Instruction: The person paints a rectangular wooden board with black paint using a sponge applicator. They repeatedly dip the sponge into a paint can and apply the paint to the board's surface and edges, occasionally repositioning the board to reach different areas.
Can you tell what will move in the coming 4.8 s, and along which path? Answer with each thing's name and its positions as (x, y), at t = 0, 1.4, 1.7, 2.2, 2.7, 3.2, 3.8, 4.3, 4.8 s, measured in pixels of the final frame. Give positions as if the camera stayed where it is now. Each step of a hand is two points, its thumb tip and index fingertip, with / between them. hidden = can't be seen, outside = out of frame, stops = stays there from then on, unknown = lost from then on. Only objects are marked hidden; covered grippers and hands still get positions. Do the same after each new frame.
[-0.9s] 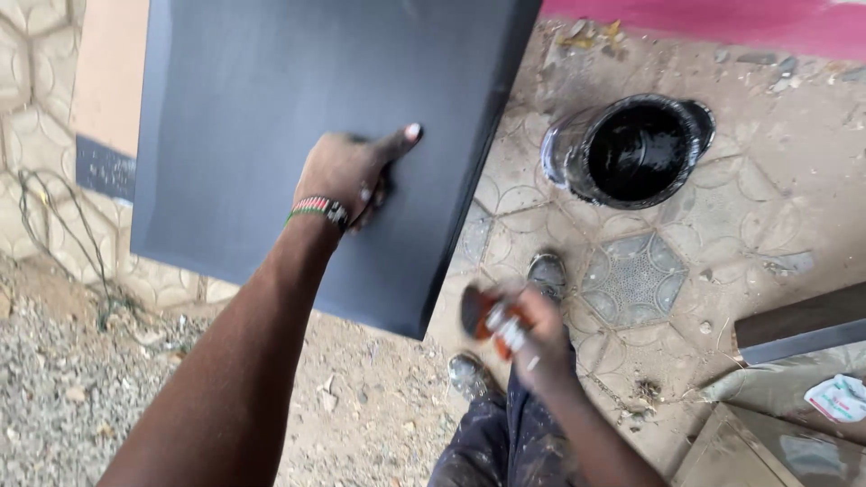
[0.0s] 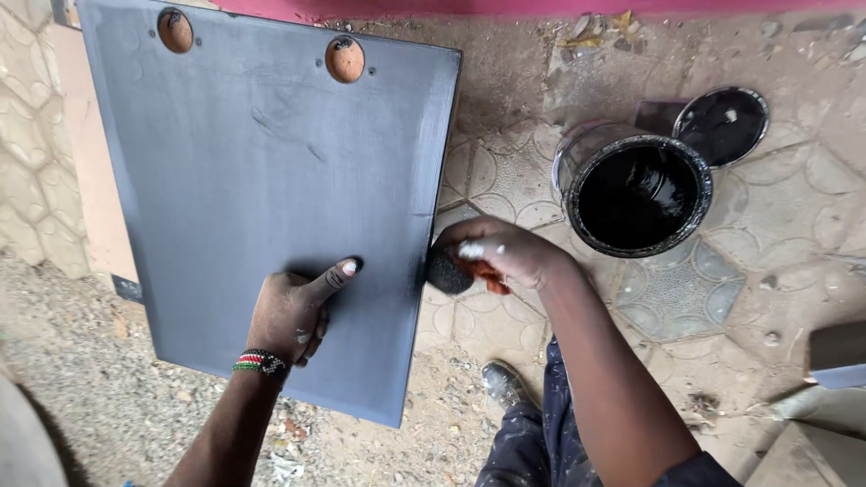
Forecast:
black painted wooden board: (271, 210) (271, 210) (271, 210) (271, 210) (271, 210) (300, 235) (328, 212) (302, 235) (253, 302)
black sponge applicator with orange rag: (457, 271) (432, 391) (434, 445) (564, 330) (443, 215) outside (366, 159) (281, 215) (190, 232)
left hand: (358, 266)/(320, 323) (359, 264)/(320, 321) (352, 264)/(317, 325) (345, 258)/(331, 311) (321, 241)/(307, 281) (262, 15)/outside (323, 77)/(343, 69) (219, 85)/(237, 78) (117, 171)/(148, 169)
right hand: (456, 239)/(441, 246) (442, 391)/(412, 385) (425, 433)/(419, 440) (577, 339)/(543, 298) (434, 233)/(430, 213) (362, 5)/outside (324, 140)/(332, 131) (250, 206)/(246, 193) (156, 227)/(154, 211)

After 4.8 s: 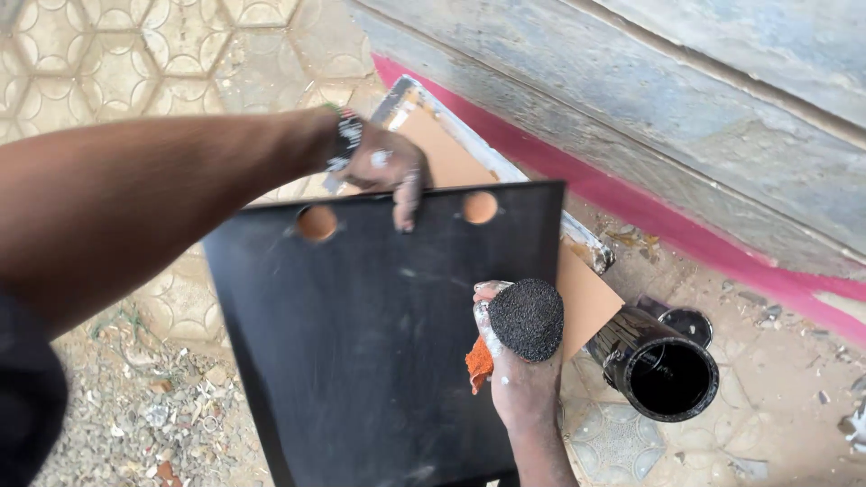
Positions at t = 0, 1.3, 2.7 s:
black painted wooden board: (392, 358) (446, 249) (440, 362)
black sponge applicator with orange rag: (518, 327) (537, 387) hidden
left hand: (405, 229)/(415, 232) (391, 412)/(385, 382) (611, 453)/(612, 451)
right hand: (474, 306)/(480, 294) (502, 383)/(514, 348) (645, 348)/(640, 338)

